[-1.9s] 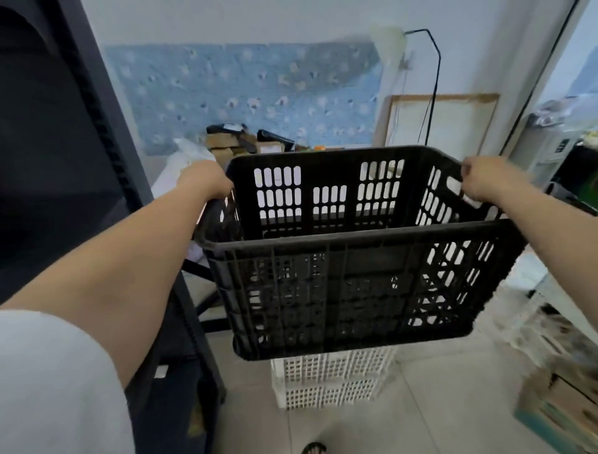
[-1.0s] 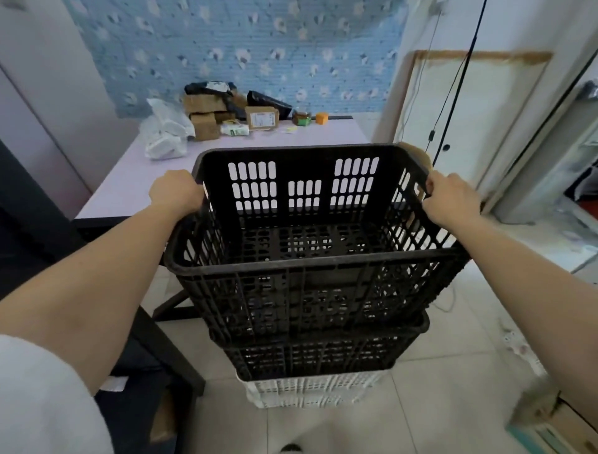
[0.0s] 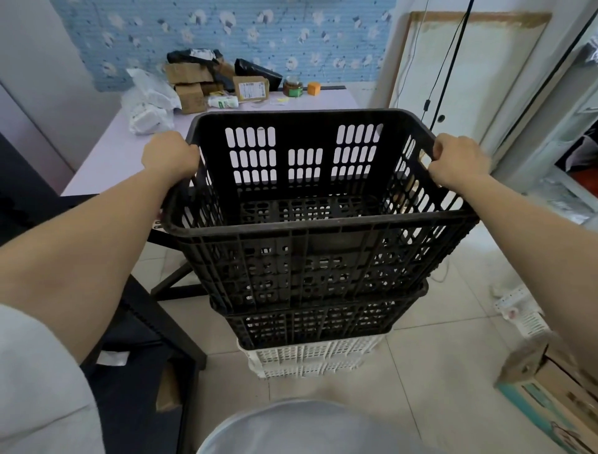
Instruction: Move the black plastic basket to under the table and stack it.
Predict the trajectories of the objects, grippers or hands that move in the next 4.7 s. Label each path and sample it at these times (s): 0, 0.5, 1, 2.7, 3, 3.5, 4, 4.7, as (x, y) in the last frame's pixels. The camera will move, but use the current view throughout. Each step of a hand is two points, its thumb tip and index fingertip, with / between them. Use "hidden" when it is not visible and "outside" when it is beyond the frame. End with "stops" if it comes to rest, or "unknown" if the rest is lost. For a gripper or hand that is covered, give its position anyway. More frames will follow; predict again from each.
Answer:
left hand: (191, 145)/(176, 155) (195, 143)/(181, 151) (194, 143)/(181, 147) (188, 212)/(187, 212) (245, 321)/(235, 284) (247, 311)/(231, 281) (251, 318)/(223, 293) (264, 347)/(248, 340)
right hand: (441, 163)/(436, 157) (445, 161)/(439, 156) (445, 162)/(437, 155) (480, 248)/(472, 232) (397, 301)/(416, 277) (397, 291)/(416, 271) (408, 312)/(421, 273) (376, 331)/(387, 321)

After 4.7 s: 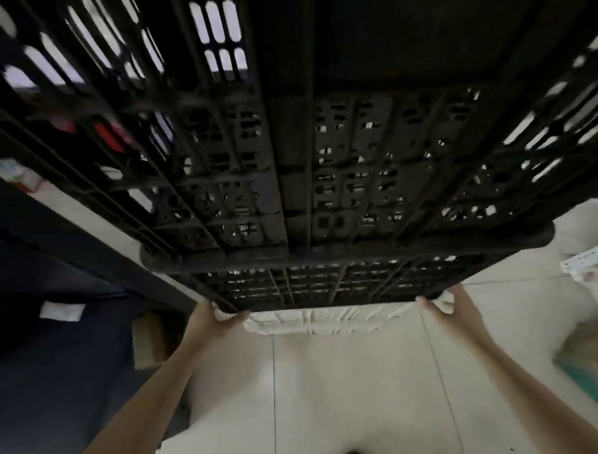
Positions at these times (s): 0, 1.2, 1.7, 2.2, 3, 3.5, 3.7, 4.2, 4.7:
left hand: (248, 313)/(228, 301) (247, 316)/(213, 295) (268, 344)/(249, 321) (267, 335)/(247, 307) (268, 337)/(252, 318) unknown
right hand: (419, 299)/(436, 284) (414, 291)/(439, 283) (382, 333)/(402, 311) unknown

